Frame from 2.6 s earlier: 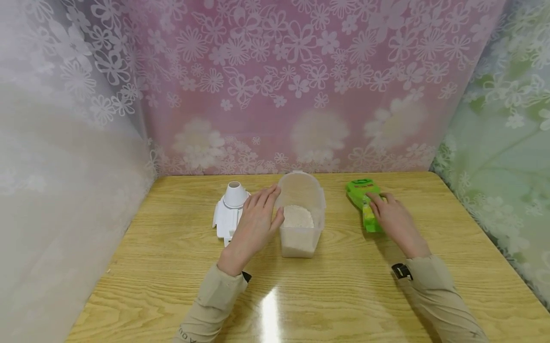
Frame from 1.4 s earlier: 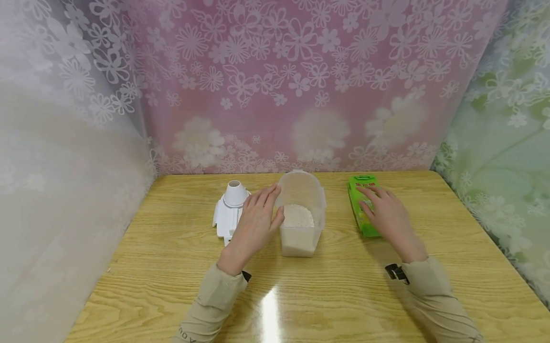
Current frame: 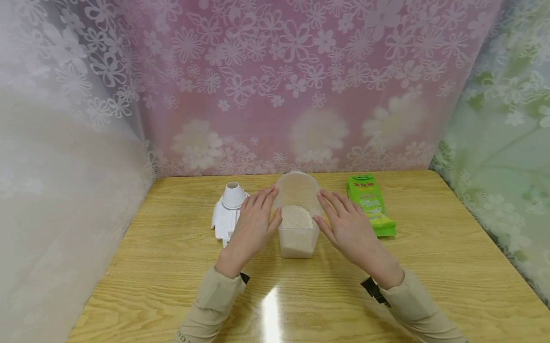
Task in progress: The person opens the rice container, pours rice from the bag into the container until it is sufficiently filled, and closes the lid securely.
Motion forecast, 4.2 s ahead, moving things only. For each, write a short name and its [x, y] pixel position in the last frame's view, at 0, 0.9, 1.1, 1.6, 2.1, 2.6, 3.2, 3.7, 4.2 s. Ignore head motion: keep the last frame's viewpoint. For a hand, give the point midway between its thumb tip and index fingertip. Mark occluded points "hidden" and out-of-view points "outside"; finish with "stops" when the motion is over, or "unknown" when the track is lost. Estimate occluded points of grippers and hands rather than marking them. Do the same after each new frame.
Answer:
white lid with spout: [229, 212] [229, 212] [229, 212] [229, 212] [229, 212] [229, 212] [239, 212] stops
left hand: [285, 199] [286, 199] [286, 199] [266, 188] [243, 194] [238, 215] [237, 223] [235, 219] [236, 216]

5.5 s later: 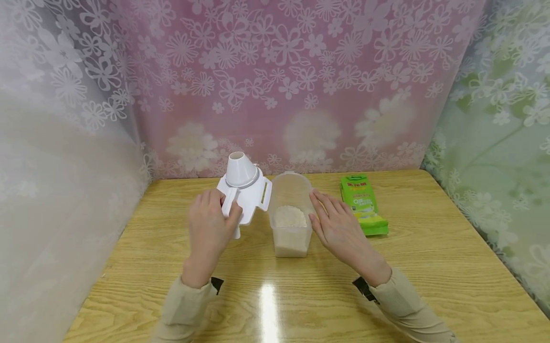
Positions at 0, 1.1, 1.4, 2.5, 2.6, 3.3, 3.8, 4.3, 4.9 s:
white lid with spout: [243, 191] [282, 193] [285, 195] [291, 195] [291, 195] [288, 195] [289, 196] [288, 196] [283, 196]
left hand: [235, 205] [274, 204] [278, 205] [298, 206] [298, 206] [302, 209] [281, 197] [280, 200] [280, 201]
right hand: [316, 205] [315, 203] [315, 203] [317, 200] [317, 200] [316, 200] [317, 200] [317, 200] [299, 204]

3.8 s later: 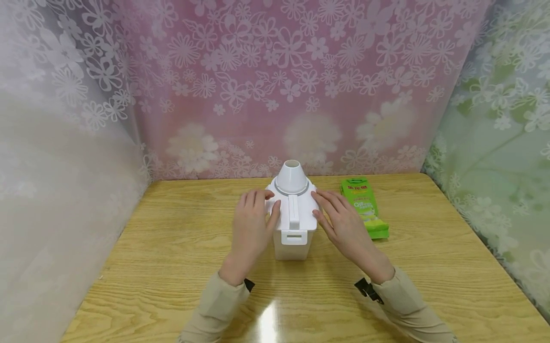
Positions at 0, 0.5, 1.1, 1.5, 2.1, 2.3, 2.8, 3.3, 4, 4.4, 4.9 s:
left hand: [282, 199] [281, 202] [281, 203] [279, 203] [275, 210] stops
right hand: [318, 203] [318, 203] [301, 207] [292, 212] stops

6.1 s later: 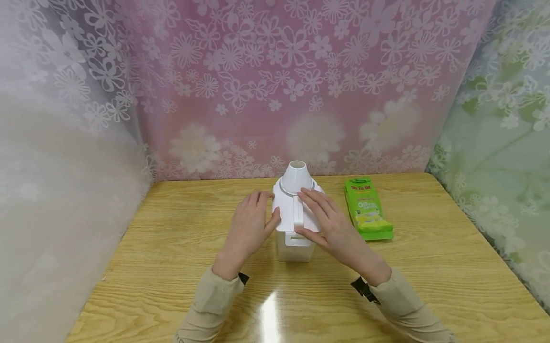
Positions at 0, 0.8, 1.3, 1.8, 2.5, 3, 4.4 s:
left hand: [281, 202] [311, 209] stops
right hand: [304, 212] [324, 206] [326, 207] [326, 214] stops

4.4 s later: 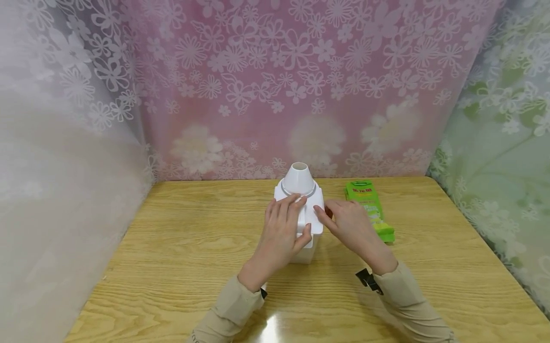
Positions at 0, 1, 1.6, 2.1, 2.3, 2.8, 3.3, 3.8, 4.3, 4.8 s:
white lid with spout: [302, 202] [301, 204] [303, 205] [307, 206] [307, 208] [310, 208] [311, 208] [310, 209] [309, 208] [307, 206]
clear plastic rice container: [302, 252] [302, 252] [301, 253] [298, 253] [298, 253] [302, 249] [306, 249] [306, 246] [305, 243] [303, 241]
left hand: [312, 211] [313, 210] [311, 211] [308, 213] [308, 214] [303, 212] [308, 216] [307, 217] [300, 212] [296, 209]
right hand: [328, 216] [315, 183] [316, 184] [320, 184] [323, 187] [333, 196] [336, 190] [335, 191] [339, 197] [341, 202]

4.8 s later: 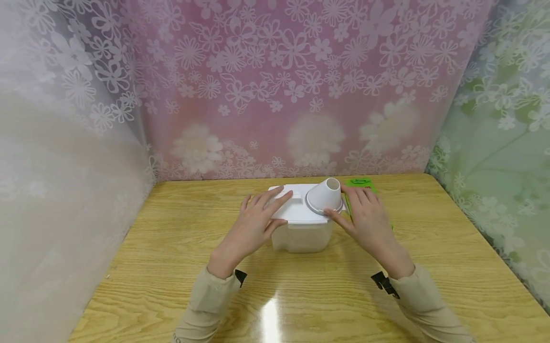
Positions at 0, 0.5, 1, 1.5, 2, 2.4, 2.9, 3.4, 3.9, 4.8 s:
left hand: [295, 207] [295, 207] [272, 198] [275, 218] [278, 211] [278, 213] [279, 213] [280, 206] [300, 204] [306, 208]
right hand: [339, 199] [338, 200] [337, 201] [337, 201] [338, 200] [338, 200] [338, 201] [338, 202] [338, 201] [345, 214]

